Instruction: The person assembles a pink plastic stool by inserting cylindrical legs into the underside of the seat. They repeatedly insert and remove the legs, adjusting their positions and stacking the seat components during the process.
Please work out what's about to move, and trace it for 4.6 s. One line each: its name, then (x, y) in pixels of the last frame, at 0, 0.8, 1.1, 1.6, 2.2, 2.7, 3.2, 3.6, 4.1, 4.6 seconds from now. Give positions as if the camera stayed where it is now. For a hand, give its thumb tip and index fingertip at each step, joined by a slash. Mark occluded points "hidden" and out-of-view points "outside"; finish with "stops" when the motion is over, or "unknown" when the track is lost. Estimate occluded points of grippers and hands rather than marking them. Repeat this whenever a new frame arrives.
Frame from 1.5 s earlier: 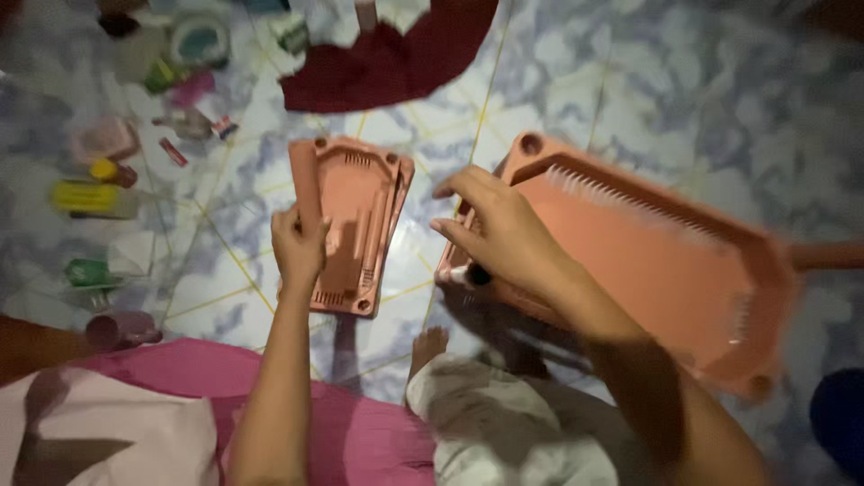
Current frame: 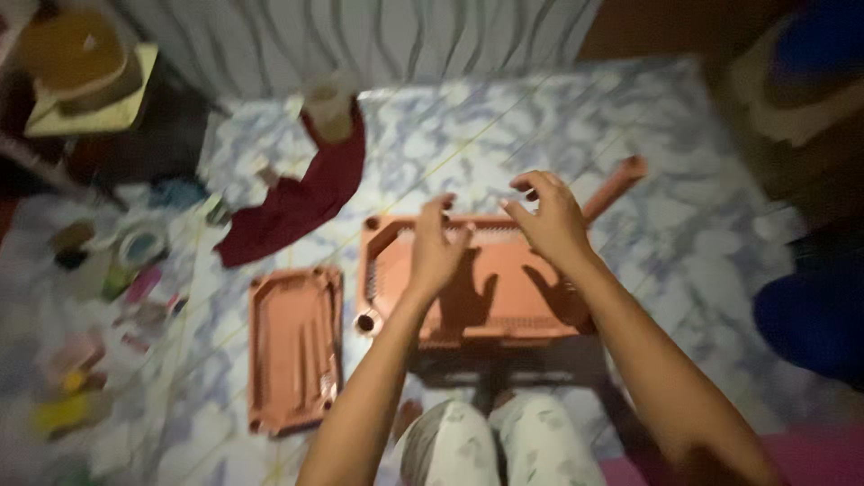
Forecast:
pink plastic tube leg: (612, 190) (578, 189) (578, 196) (579, 192) (584, 197) (588, 195) (643, 107) (537, 185) (229, 300) (292, 368)
left hand: (470, 226)/(451, 195) (534, 215)/(523, 193) (534, 219)/(523, 200) (533, 220)/(529, 212) (534, 221)/(529, 217) (533, 221)/(529, 217) (531, 218)/(527, 217) (527, 230)/(518, 177) (254, 326)/(233, 310) (300, 377)/(288, 379)
right hand: (501, 201)/(513, 183) (581, 174)/(613, 150) (584, 174)/(605, 165) (581, 176)/(602, 165) (583, 184)/(605, 169) (578, 178)/(589, 174) (626, 115)/(643, 104) (519, 160)/(532, 146) (369, 231)/(366, 226) (262, 336)/(254, 311)

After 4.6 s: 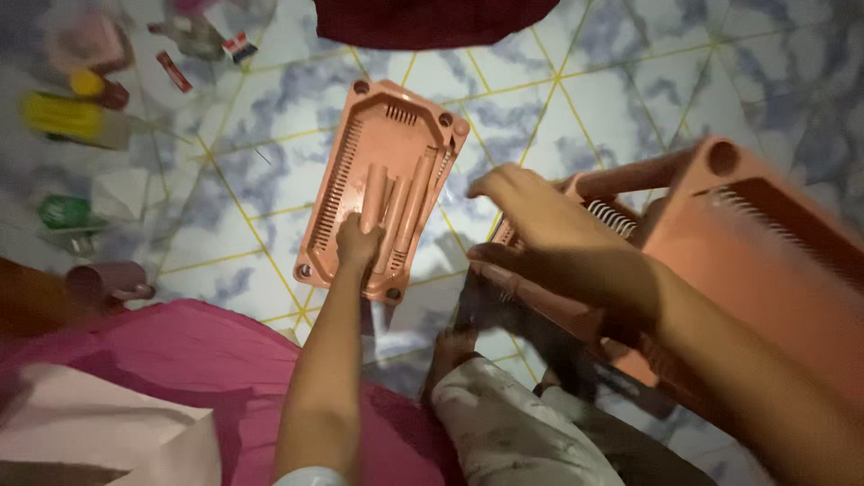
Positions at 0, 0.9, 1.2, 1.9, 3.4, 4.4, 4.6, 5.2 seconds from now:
pink plastic slotted tray: (776, 290) (776, 290) (776, 290) (776, 290) (767, 312) (730, 291) (710, 301) (695, 298)
left hand: (381, 229)/(363, 219) (433, 188)/(414, 174) (802, 239)/(792, 189) outside (839, 470)/(819, 443) outside outside outside
right hand: (476, 255)/(476, 199) (642, 255)/(619, 223) outside outside (862, 400)/outside outside/(853, 306) outside (863, 297)/(854, 273)

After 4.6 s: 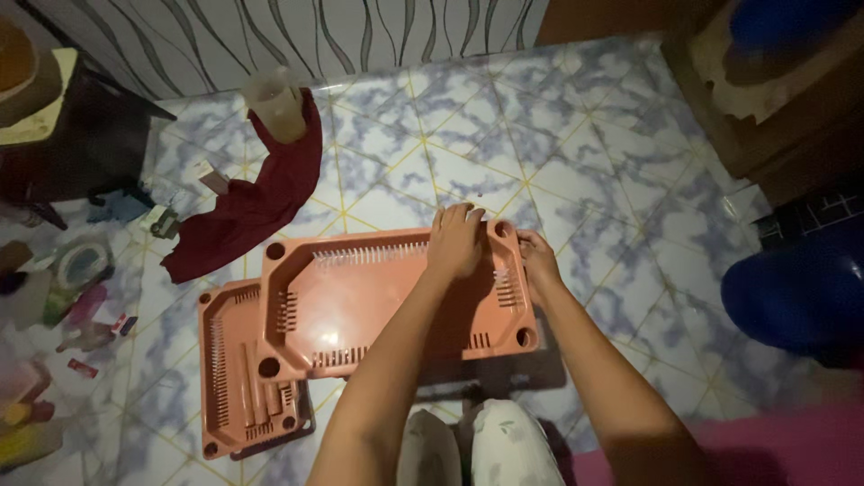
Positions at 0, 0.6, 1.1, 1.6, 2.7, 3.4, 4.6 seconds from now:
left hand: (483, 229)/(482, 210) (484, 224)/(480, 221) (472, 216)/(467, 207) (376, 269)/(364, 253) (280, 255)/(263, 236) (275, 266)/(283, 247) (294, 269)/(289, 241)
right hand: (518, 241)/(511, 233) (499, 238)/(492, 228) (494, 242)/(489, 225) (508, 238)/(513, 246) (377, 270)/(375, 244) (284, 250)/(287, 243) (289, 242)/(289, 238)

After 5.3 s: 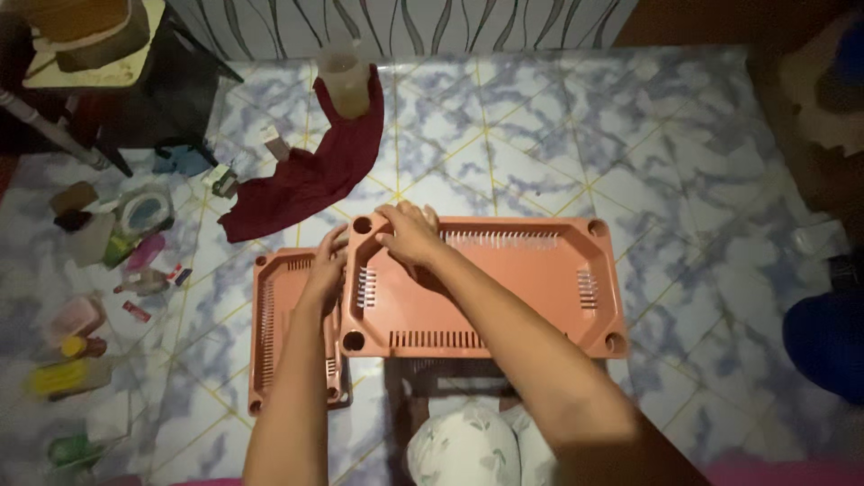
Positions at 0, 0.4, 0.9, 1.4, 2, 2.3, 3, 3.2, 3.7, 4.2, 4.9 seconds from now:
pink plastic slotted tray: (483, 286) (481, 282) (481, 288) (480, 288) (482, 288) (470, 281) (457, 279) (457, 280) (454, 279) (450, 276) (468, 277)
left hand: (352, 254)/(348, 232) (329, 330)/(343, 315) (362, 347)/(351, 333) (363, 351)/(353, 334) (483, 350)/(482, 325) (603, 351)/(620, 326) (600, 339)/(600, 324) (596, 326)/(592, 312) (590, 325)/(590, 312) (586, 314)/(587, 306) (578, 249)/(576, 210)
right hand: (380, 240)/(378, 215) (365, 337)/(349, 305) (371, 353)/(345, 338) (382, 358)/(346, 341) (599, 333)/(601, 309) (589, 335)/(588, 319) (572, 335)/(574, 319) (573, 333)/(577, 321) (577, 341)/(581, 330) (578, 344)/(582, 335) (589, 291)/(578, 289)

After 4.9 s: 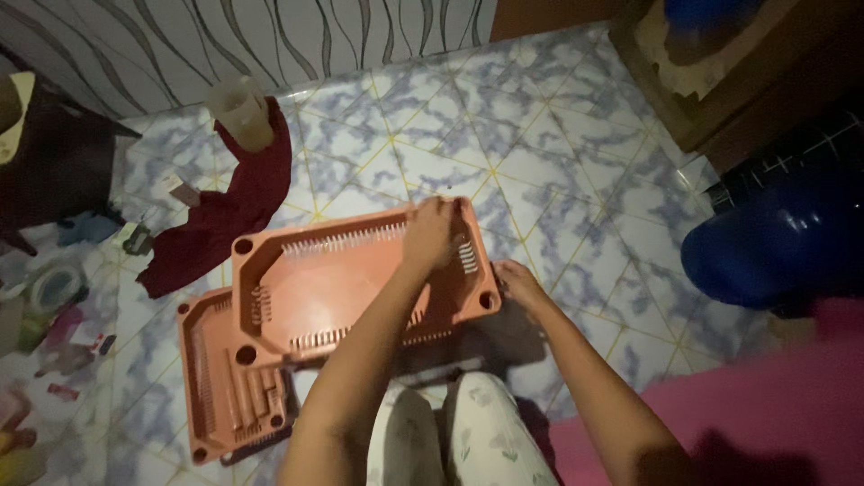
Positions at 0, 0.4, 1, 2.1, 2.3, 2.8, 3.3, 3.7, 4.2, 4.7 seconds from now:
pink plastic slotted tray: (362, 283) (364, 301) (368, 292) (367, 283) (363, 286) (364, 282) (366, 287) (376, 281) stops
left hand: (462, 236)/(453, 201) (462, 215)/(450, 215) (466, 206)/(465, 208) (484, 327)/(474, 301) (471, 318)/(468, 309) (467, 315)/(466, 309) (471, 334)/(461, 317) (249, 353)/(242, 350) (282, 369)/(256, 360) (286, 368)/(257, 361)
right hand: (495, 272)/(486, 272) (475, 232)/(464, 219) (469, 230)/(465, 219) (497, 276)/(493, 287) (506, 284)/(493, 281) (483, 325)/(483, 305) (486, 263)/(478, 275) (491, 257)/(485, 271) stops

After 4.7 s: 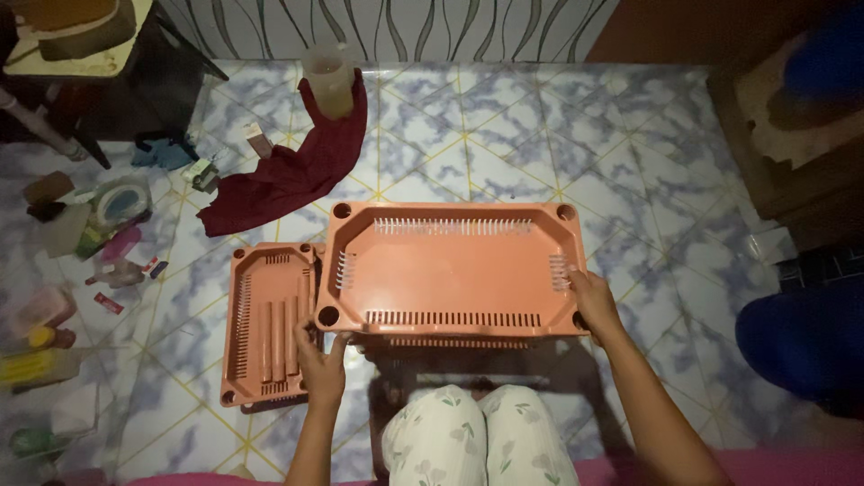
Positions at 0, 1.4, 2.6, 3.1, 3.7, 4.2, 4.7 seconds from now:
pink plastic slotted tray: (454, 270) (451, 275) (455, 280) (454, 259) (470, 259) (490, 220) (420, 205)
left hand: (345, 333)/(319, 319) (338, 332)/(320, 309) (352, 243)/(342, 216) (341, 229)/(347, 218) (330, 254)/(322, 234) (347, 269)/(355, 257) (304, 271)/(319, 253)
right hand: (573, 270)/(564, 285) (578, 271)/(572, 287) (580, 270)/(570, 287) (582, 265)/(573, 276) (600, 254)/(595, 272) (627, 214)/(622, 230) (508, 261)/(522, 198)

